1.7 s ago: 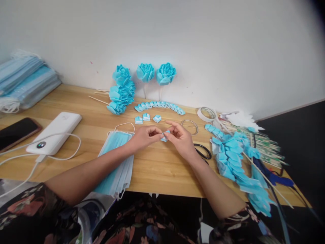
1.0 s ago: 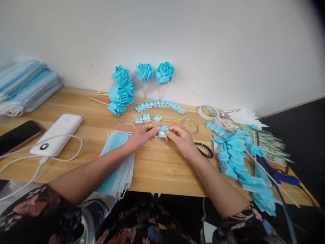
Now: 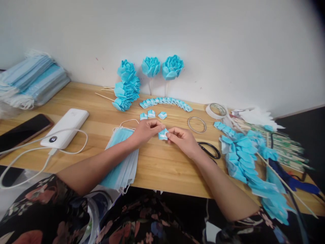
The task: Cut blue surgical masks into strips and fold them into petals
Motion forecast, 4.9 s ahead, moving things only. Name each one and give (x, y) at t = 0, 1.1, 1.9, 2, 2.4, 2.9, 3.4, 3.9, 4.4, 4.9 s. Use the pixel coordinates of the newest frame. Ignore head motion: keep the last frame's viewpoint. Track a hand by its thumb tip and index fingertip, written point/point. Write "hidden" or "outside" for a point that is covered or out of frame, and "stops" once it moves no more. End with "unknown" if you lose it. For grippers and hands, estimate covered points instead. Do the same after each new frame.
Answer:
folded blue mask petal: (163, 134) (165, 137) (165, 130) (167, 128) (169, 129) (171, 130) (178, 123) (182, 119) stops
left hand: (169, 126)/(162, 132) (168, 129)/(165, 133) (165, 121)/(164, 129) (167, 123)/(166, 128) (168, 131)/(162, 135) (166, 131)/(162, 136) (158, 113)/(155, 122) (152, 138)/(152, 138) outside outside
right hand: (166, 134)/(167, 139) (170, 129)/(170, 137) (166, 133)/(169, 140) (167, 131)/(170, 138) (175, 125)/(171, 134) (176, 124)/(174, 134) (182, 121)/(183, 115) (188, 120)/(184, 113) stops

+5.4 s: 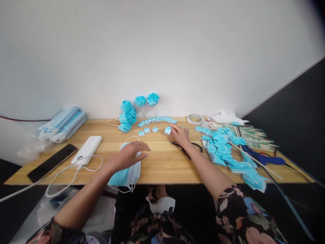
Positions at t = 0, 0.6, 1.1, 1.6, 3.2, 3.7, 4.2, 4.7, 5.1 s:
folded blue mask petal: (168, 130) (165, 133) (164, 130) hidden (158, 135) stops
single blue surgical mask: (123, 171) (123, 171) (123, 171) (123, 171) (123, 171) (130, 152) (140, 141) (141, 137) (149, 127)
left hand: (147, 155)/(150, 152) (140, 142)/(143, 136) (143, 143)/(145, 136) (138, 138)/(142, 135) (136, 135)/(139, 133) (134, 126)/(137, 124) (139, 132)/(141, 126) (139, 131)/(140, 126) (140, 132)/(143, 128)
right hand: (172, 129)/(168, 126) (169, 130)/(165, 128) (169, 129)/(165, 126) (151, 133)/(151, 124) (135, 148)/(138, 148) (141, 134)/(142, 131) (149, 124)/(151, 120) (144, 130)/(144, 132) (157, 120)/(157, 122)

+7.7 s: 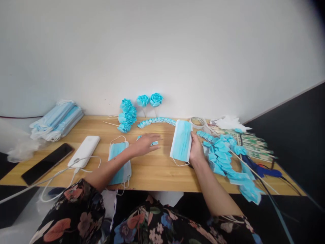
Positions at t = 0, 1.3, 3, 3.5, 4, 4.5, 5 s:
single blue surgical mask: (181, 140) (152, 140) (165, 136) (168, 135) (168, 135) (154, 137) (152, 144)
left hand: (159, 147)/(163, 140) (148, 129)/(151, 130) unknown
right hand: (190, 132)/(185, 133) (166, 131)/(161, 139) (173, 129)/(172, 131) (174, 128)/(172, 130) (173, 128)/(171, 129) (161, 135)/(156, 132) (163, 128)/(163, 123)

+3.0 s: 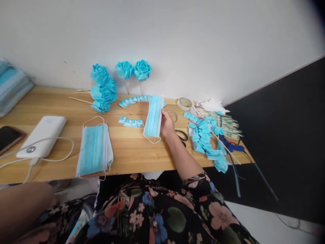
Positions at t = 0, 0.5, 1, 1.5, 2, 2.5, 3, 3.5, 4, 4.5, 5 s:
single blue surgical mask: (154, 117) (157, 116) (157, 116) (142, 117) (139, 126) (144, 121) (141, 116) (143, 137) (144, 118) (138, 117) (135, 107)
right hand: (163, 109)/(162, 112) (164, 108)/(162, 110) (163, 108)/(161, 110) (150, 115)/(144, 112) (153, 108)/(152, 101) (161, 104)/(161, 106) (158, 105)/(155, 102) (142, 127)/(145, 133) (151, 110)/(149, 115) (152, 110)/(143, 112) (150, 111)/(148, 113)

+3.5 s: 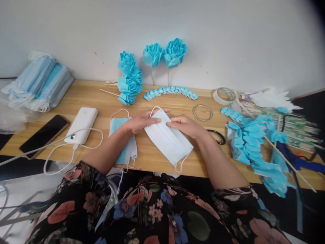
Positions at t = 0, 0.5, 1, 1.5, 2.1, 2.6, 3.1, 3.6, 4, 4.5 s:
single blue surgical mask: (168, 137) (170, 115) (163, 114) (160, 102) (165, 102) (163, 126) (162, 129) (160, 122) (158, 130) (160, 128)
left hand: (162, 122)/(169, 114) (162, 119)/(167, 118) (159, 111)/(158, 117) (154, 103)/(157, 109) (159, 115)/(164, 114) (134, 92)/(159, 100) (166, 122)/(163, 124) (162, 112)/(163, 116) (166, 125)/(164, 125) (164, 123)/(163, 122)
right hand: (167, 125)/(169, 132) (180, 106)/(175, 111) (182, 106)/(169, 107) (177, 107)/(174, 108) (188, 101)/(182, 104) (177, 110)/(178, 112) (187, 102)/(177, 113) (176, 110)/(177, 117) (177, 108)/(177, 114) (190, 99)/(186, 107)

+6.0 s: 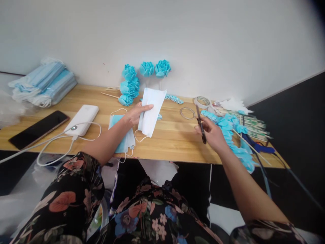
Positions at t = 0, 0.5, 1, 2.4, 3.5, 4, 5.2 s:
single blue surgical mask: (151, 111) (155, 114) (144, 103) (148, 122) stops
black scissors: (201, 126) (192, 119) (186, 105) (189, 109) stops
blue rose on a stick: (147, 68) (147, 68) (147, 68) (143, 68) (149, 72) (153, 73) (152, 69)
left hand: (154, 107)/(155, 104) (158, 110)/(157, 109) (145, 97)/(144, 98) (151, 119)/(151, 121) stops
right hand: (195, 127)/(195, 117) (184, 120)/(176, 115) (185, 104)/(171, 103) (155, 92)/(154, 93) (148, 83)/(148, 87) (149, 84)/(150, 88) (163, 73)/(164, 51)

